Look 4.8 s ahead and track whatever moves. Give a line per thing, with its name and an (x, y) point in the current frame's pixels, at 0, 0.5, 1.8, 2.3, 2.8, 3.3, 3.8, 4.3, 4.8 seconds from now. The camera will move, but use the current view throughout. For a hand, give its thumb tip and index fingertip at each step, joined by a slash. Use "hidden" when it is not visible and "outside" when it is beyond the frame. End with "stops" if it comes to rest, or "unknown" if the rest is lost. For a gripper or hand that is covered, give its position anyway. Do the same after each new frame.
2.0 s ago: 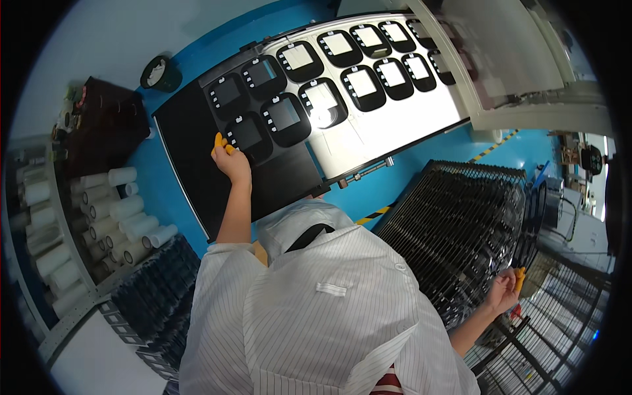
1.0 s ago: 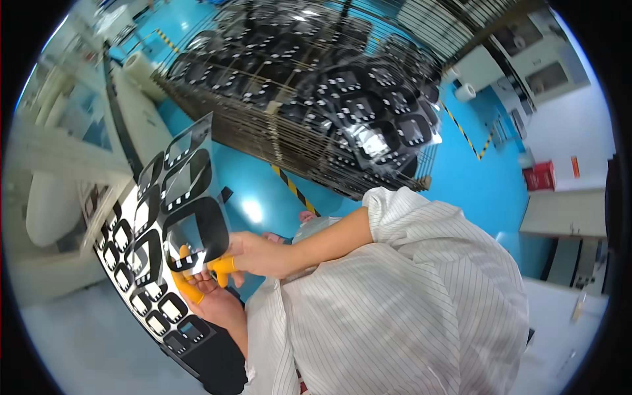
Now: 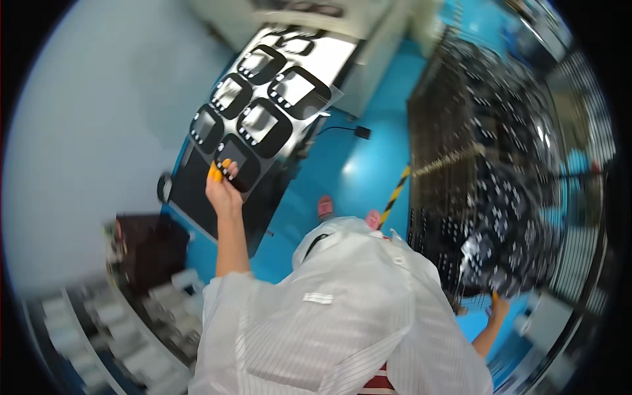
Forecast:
clear sheet with six black printed panels: (247, 109) (252, 160) (295, 74) (295, 74) (295, 74) (295, 74) (295, 74) (295, 74) hidden
clear sheet with six black printed panels: (506, 247) (553, 242) (534, 253) (473, 70) (372, 44) (226, 147) (258, 160) (259, 142) (289, 68)
clear sheet with six black printed panels: hidden hidden hidden (508, 219) (477, 206) (521, 258) (573, 204) (537, 167) (380, 70)
left hand: (215, 168)/(221, 160) (256, 197)/(250, 190) (256, 158)/(245, 152) (342, 107)/(352, 96) (241, 93)/(256, 81) (218, 192)/(221, 184) (270, 198)/(259, 192) (279, 188)/(265, 180) (261, 137)/(259, 132)
right hand: (496, 294)/(496, 299) (537, 272)/(535, 277) (539, 323)/(543, 310) (372, 135)/(390, 121) (488, 279)/(492, 281) (542, 290)/(539, 286) unknown

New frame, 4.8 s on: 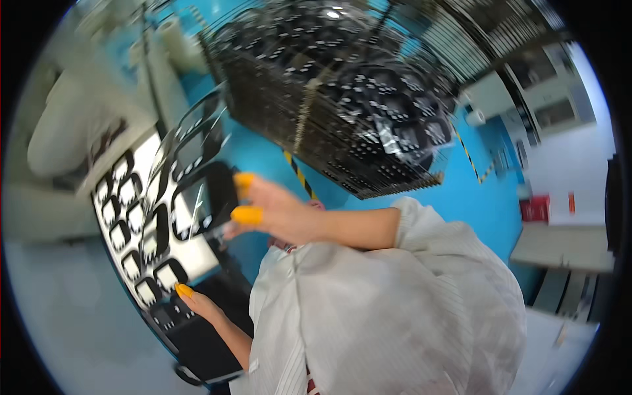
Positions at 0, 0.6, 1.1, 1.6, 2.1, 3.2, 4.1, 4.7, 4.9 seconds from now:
clear sheet with six black printed panels: (178, 178) (139, 155) (161, 299) (210, 290) (207, 270) (140, 236) stops
clear sheet with six black printed panels: (395, 104) (360, 108) (397, 102) (423, 40) (390, 28) (182, 129) (162, 338) (219, 338) (211, 338)
clear sheet with six black printed panels: hidden hidden hidden hidden hidden (378, 109) (384, 120) (409, 66) (409, 64)
left hand: (187, 287)/(181, 285) (131, 263)/(128, 240) (207, 354)/(197, 346) (256, 316)/(246, 321) (253, 299)/(243, 309) (156, 231)/(154, 207) (197, 373)/(188, 362) (239, 333)/(231, 331) (228, 331)/(222, 337)
right hand: (241, 214)/(227, 185) (382, 136)/(386, 132) (455, 122)/(451, 123) (479, 46)/(474, 46) (446, 20)/(427, 12) (253, 184)/(253, 172) (436, 128)/(438, 129) (468, 104)/(469, 107) (462, 105)/(465, 108)

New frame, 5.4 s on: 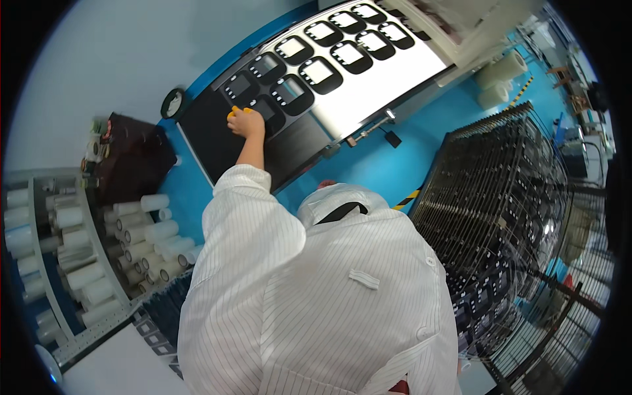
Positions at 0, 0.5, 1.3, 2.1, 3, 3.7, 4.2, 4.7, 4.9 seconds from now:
clear sheet with six black printed panels: (279, 81) (347, 28) (347, 28) (347, 28) (347, 28) hidden hidden hidden hidden
clear sheet with six black printed panels: (494, 311) (455, 281) (512, 122) (262, 91) (300, 92) (327, 31) stops
clear sheet with six black printed panels: hidden hidden (464, 219) (493, 298) (527, 236) (387, 58) (277, 37) (217, 70) (222, 93)
clear sheet with six black printed panels: hidden hidden hidden hidden hidden hidden (490, 199) (487, 213) (514, 216)
left hand: (247, 109)/(235, 107) (253, 61)/(244, 63) (426, 85)/(442, 85) (223, 137)/(229, 129) (263, 131)/(254, 124) (319, 69)/(334, 62) (204, 72)/(219, 65) (172, 127)/(182, 118) (177, 151)/(182, 140)
right hand: (451, 362)/(448, 361) (435, 360)/(438, 354) (438, 245)/(445, 248) (474, 357)/(480, 352) (512, 314)/(524, 291) (378, 129)/(387, 125) (501, 252)/(501, 249) (516, 264)/(515, 262) (521, 274)/(522, 269)

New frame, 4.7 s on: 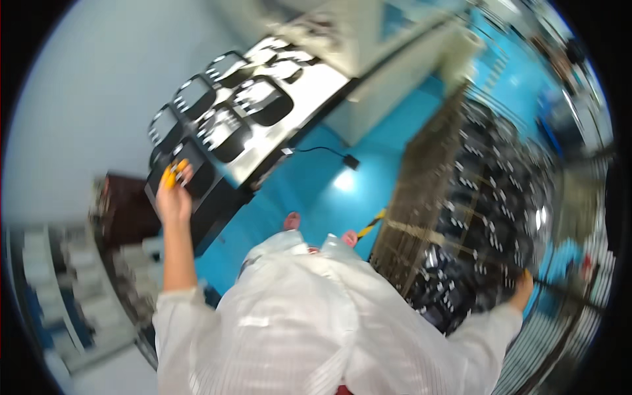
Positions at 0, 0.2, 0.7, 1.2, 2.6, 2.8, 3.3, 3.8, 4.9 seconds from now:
clear sheet with six black printed panels: (209, 114) (216, 134) (267, 154) (281, 142) hidden hidden (287, 94) stops
clear sheet with six black printed panels: (499, 222) (527, 221) (552, 234) (535, 216) (314, 49) (296, 56) (250, 103) (284, 146) (300, 131)
clear sheet with six black printed panels: hidden hidden hidden hidden (456, 245) (459, 246) (496, 303) (539, 261) (483, 176)
left hand: (174, 169)/(183, 160) (182, 188)/(186, 179) (246, 201)/(239, 192) (259, 187)/(250, 176) (238, 69)/(256, 63) (230, 80)/(246, 72) (213, 152)/(218, 144) (263, 193)/(254, 187) (276, 181)/(263, 169)
right hand: (532, 272)/(531, 270) (538, 282)/(539, 276) (583, 284)/(583, 272) (533, 307)/(536, 279) (448, 310)/(450, 324) (454, 318)/(453, 323) (493, 370)/(500, 360) (554, 327)/(558, 309) (512, 275)/(519, 252)

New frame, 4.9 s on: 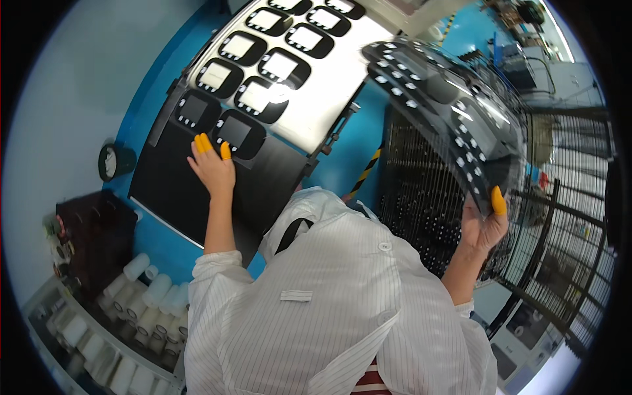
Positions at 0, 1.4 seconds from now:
clear sheet with six black printed panels: (454, 114) (386, 88)
left hand: (222, 149)/(203, 139) (280, 93)/(263, 74)
right hand: (500, 194)/(501, 176) (425, 188)/(435, 159)

